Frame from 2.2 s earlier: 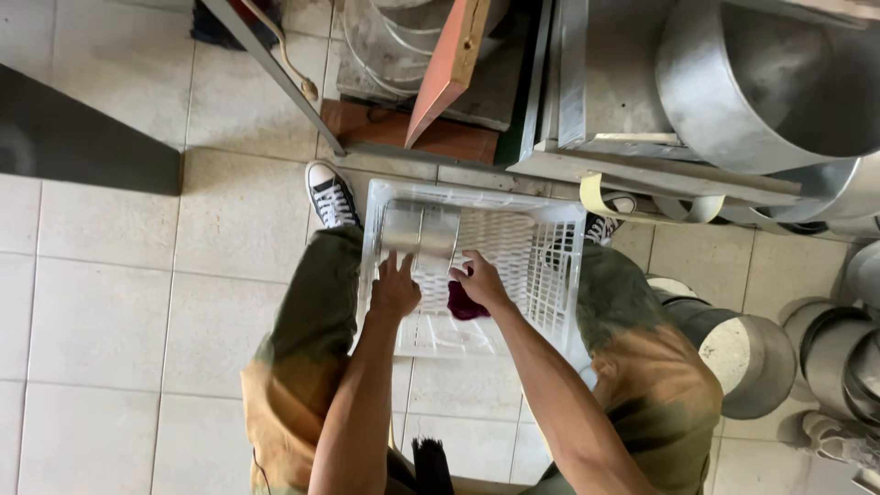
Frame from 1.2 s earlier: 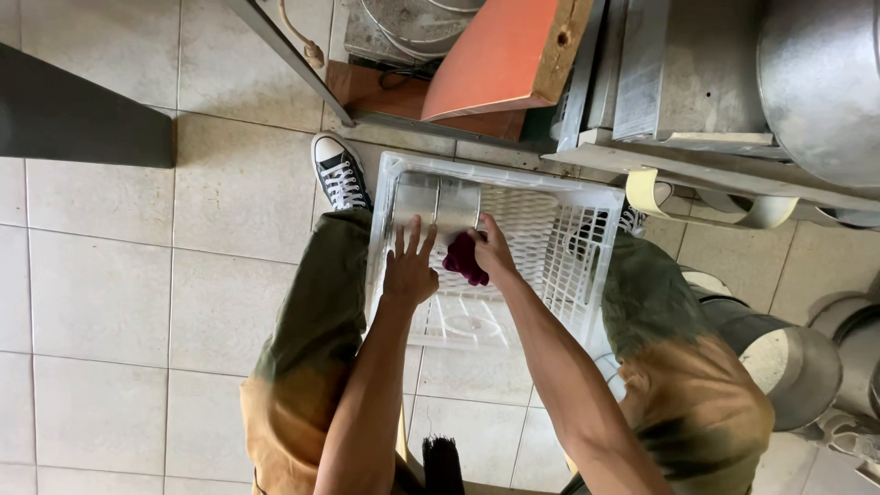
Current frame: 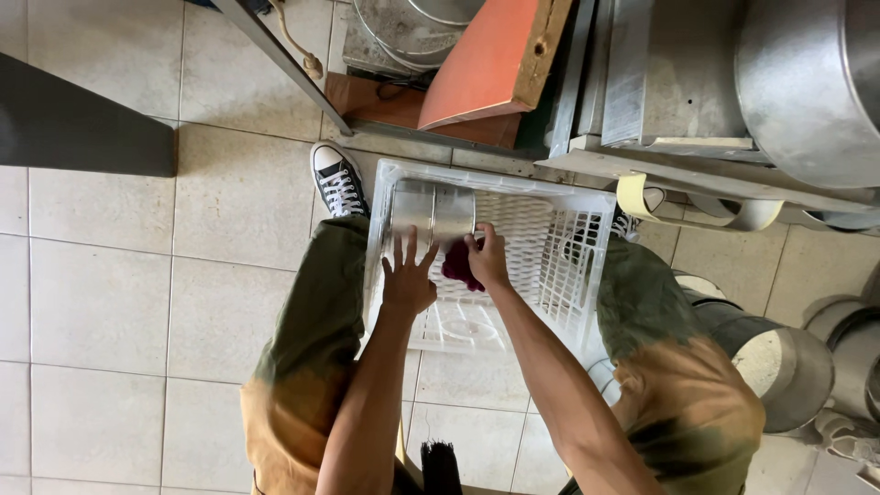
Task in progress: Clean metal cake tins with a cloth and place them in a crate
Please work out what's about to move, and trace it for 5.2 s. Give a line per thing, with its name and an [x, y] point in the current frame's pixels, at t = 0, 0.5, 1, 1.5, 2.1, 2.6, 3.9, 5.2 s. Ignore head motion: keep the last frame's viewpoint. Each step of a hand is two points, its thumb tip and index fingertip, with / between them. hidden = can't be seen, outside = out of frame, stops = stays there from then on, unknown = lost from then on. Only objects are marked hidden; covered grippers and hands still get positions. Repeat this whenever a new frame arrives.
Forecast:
purple cloth: [459, 265] [465, 279] [463, 277] [467, 275] [469, 279] [466, 277] [596, 274] outside
wide round metal cake tin: [781, 375] [781, 375] [781, 375] [781, 375] [781, 375] [781, 375] [781, 375] outside
small round metal cake tin: [413, 210] [411, 215] [410, 213] [413, 213] [410, 215] [411, 215] [413, 237] [413, 237]
left hand: [430, 284]/[437, 245] [429, 270]/[410, 223] [434, 272]/[427, 226] [429, 273]/[430, 226] [430, 274]/[428, 227] [430, 273]/[428, 229] [597, 271]/[577, 259] [664, 416]/[697, 405]
right hand: [467, 234]/[477, 228] [466, 249]/[466, 246] [464, 244]/[463, 242] [470, 245]/[468, 243] [469, 249]/[469, 246] [470, 246]/[469, 244] [638, 242]/[624, 235] outside

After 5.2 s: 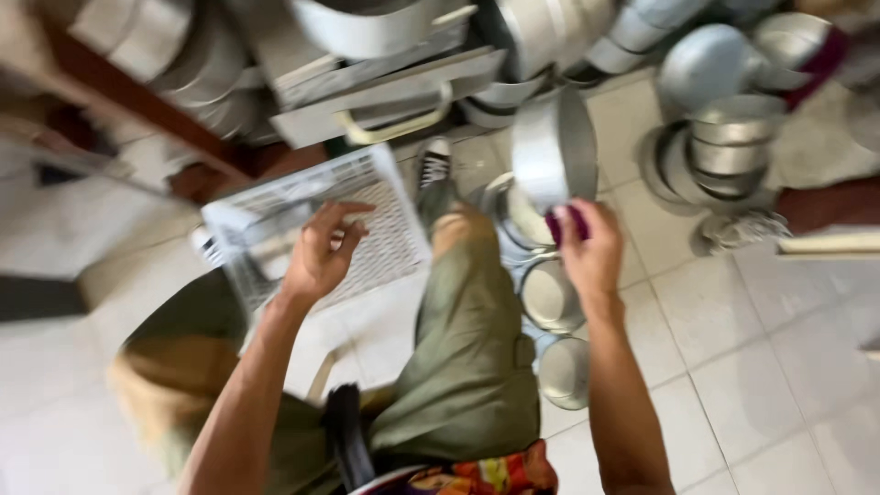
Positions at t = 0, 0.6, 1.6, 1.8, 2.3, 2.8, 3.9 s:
purple cloth: [567, 224] [401, 272] [237, 320] [248, 235] [269, 242] [307, 284] [238, 294]
wide round metal cake tin: [554, 154] [315, 228] [304, 266] [296, 275] [280, 268] [299, 256] [313, 267]
left hand: [360, 227]/[372, 209] [169, 278]/[211, 257] [211, 287]/[258, 289] [208, 283]/[246, 284] [179, 279]/[225, 280] [224, 279]/[259, 287] [241, 269]/[275, 289]
right hand: [562, 208]/[567, 204] [389, 229]/[376, 223] [221, 360]/[201, 311] [232, 238]/[232, 193] [269, 257]/[265, 217] [291, 268]/[311, 261] [252, 348]/[221, 291]

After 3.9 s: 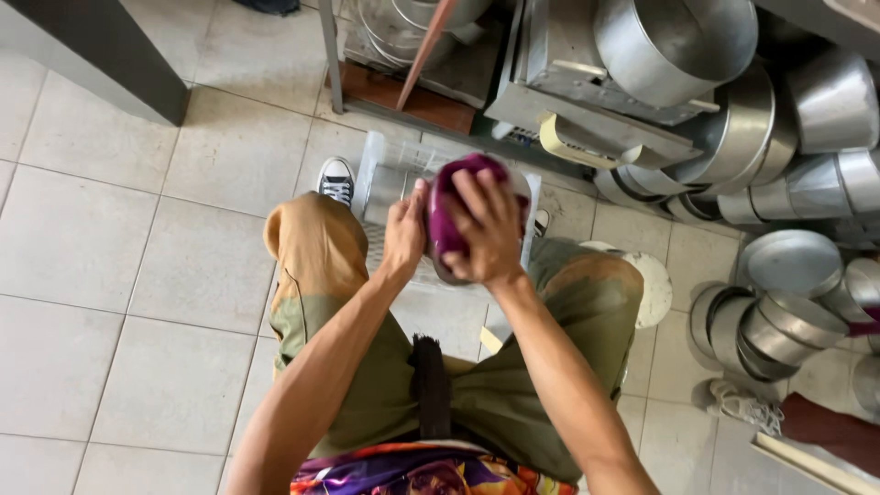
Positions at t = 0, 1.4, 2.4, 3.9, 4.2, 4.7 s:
purple cloth: [459, 206] [525, 207] [521, 207] [481, 220] [512, 209] [508, 208]
wide round metal cake tin: [470, 217] [471, 226] [467, 227] [466, 235] [465, 226] [460, 228]
left hand: [422, 182]/[434, 215] [409, 189]/[456, 210] [413, 192]/[423, 234] [434, 201]/[420, 245] [420, 190]/[411, 231] [424, 194]/[416, 234]
right hand: [444, 258]/[440, 194] [526, 209]/[525, 210] [530, 214]/[520, 201] [448, 240]/[452, 230] [516, 212]/[500, 216] [507, 211]/[505, 194]

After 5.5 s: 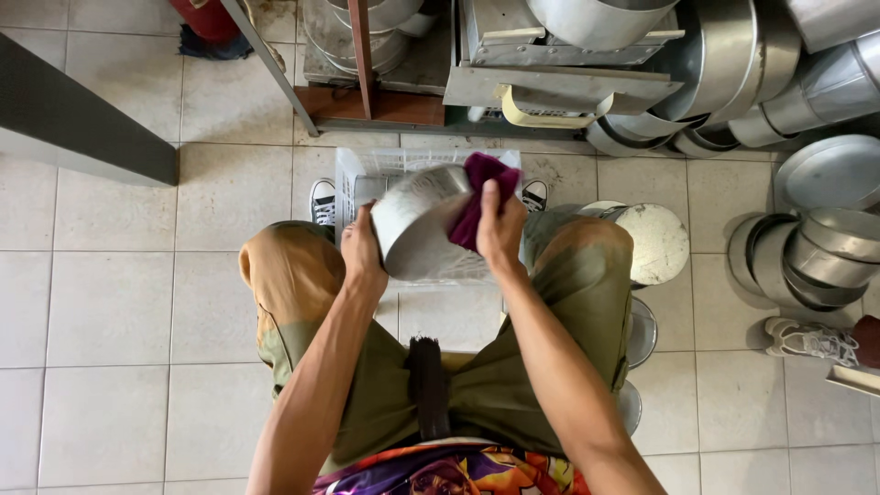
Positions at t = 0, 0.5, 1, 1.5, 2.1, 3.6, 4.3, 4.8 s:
purple cloth: [484, 193] [505, 203] [471, 198] [479, 194] [488, 198] [493, 204] [537, 194] [484, 204]
wide round metal cake tin: [426, 221] [441, 216] [428, 226] [431, 226] [430, 220] [431, 206] [466, 194] [430, 226]
left hand: [373, 200]/[383, 229] [382, 189]/[392, 211] [384, 198]/[387, 242] [389, 196]/[384, 242] [360, 202]/[359, 229] [361, 196]/[380, 201] [367, 199]/[396, 192] [383, 198]/[385, 242]
right hand: [483, 187]/[471, 197] [506, 179]/[495, 200] [455, 224]/[462, 208] [471, 204]/[479, 189] [485, 181]/[472, 185] [505, 177]/[497, 163] [533, 180]/[548, 183] [473, 237]/[486, 185]

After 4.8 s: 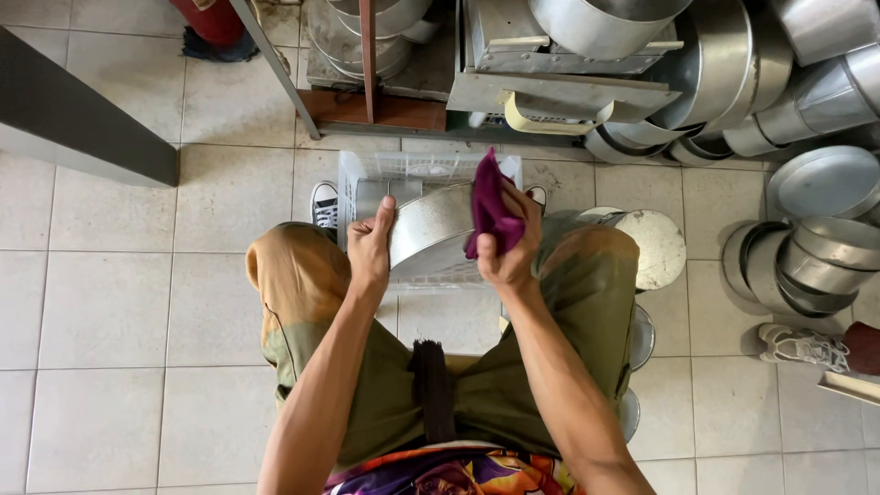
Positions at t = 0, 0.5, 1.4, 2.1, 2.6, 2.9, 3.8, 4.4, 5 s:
purple cloth: [492, 206] [491, 196] [467, 198] [454, 202] [503, 210] [513, 227] [470, 194] [418, 241] [421, 240]
wide round metal cake tin: [436, 228] [434, 221] [439, 196] [435, 201] [434, 203] [441, 193] [441, 192] [442, 200] [434, 197]
left hand: [390, 200]/[391, 244] [373, 190]/[393, 229] [366, 202]/[397, 193] [367, 192]/[395, 192] [359, 188]/[379, 203] [366, 188]/[381, 191] [377, 187]/[386, 157] [363, 186]/[378, 158] [363, 193]/[361, 159]
right hand: [481, 239]/[494, 188] [496, 194]/[485, 217] [455, 206]/[461, 178] [439, 201]/[445, 167] [514, 162]/[506, 178] [521, 177]/[505, 184] [499, 164]/[506, 141] [362, 308]/[390, 236] [362, 284]/[375, 231]

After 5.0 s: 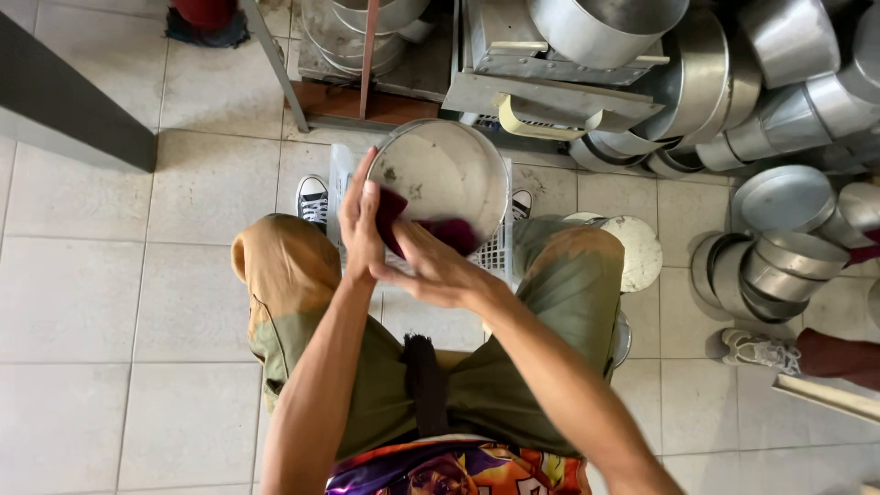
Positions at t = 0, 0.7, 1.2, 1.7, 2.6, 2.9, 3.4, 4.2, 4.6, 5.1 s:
purple cloth: [424, 230] [451, 231] [469, 230] [468, 206] [475, 222] [450, 220] [427, 256] [457, 206] [428, 245] [446, 198]
wide round metal cake tin: [437, 188] [432, 195] [461, 180] [444, 183] [454, 176] [434, 186] [453, 202] [467, 246] [458, 206] [448, 199]
left hand: [367, 180]/[366, 146] [395, 179]/[394, 146] [427, 198]/[398, 178] [401, 208]/[391, 196] [418, 193]/[388, 168] [381, 183]/[365, 141] [422, 203]/[414, 164] [435, 187]/[442, 192] [416, 186]/[416, 164] [408, 186]/[402, 156]
right hand: [365, 271]/[375, 220] [430, 264]/[422, 254] [421, 262]/[402, 228] [440, 246]/[450, 233] [422, 243]/[426, 228] [463, 244]/[449, 239] [418, 250]/[401, 245] [467, 222]/[458, 223] [423, 252]/[413, 253] [463, 203]/[468, 175]

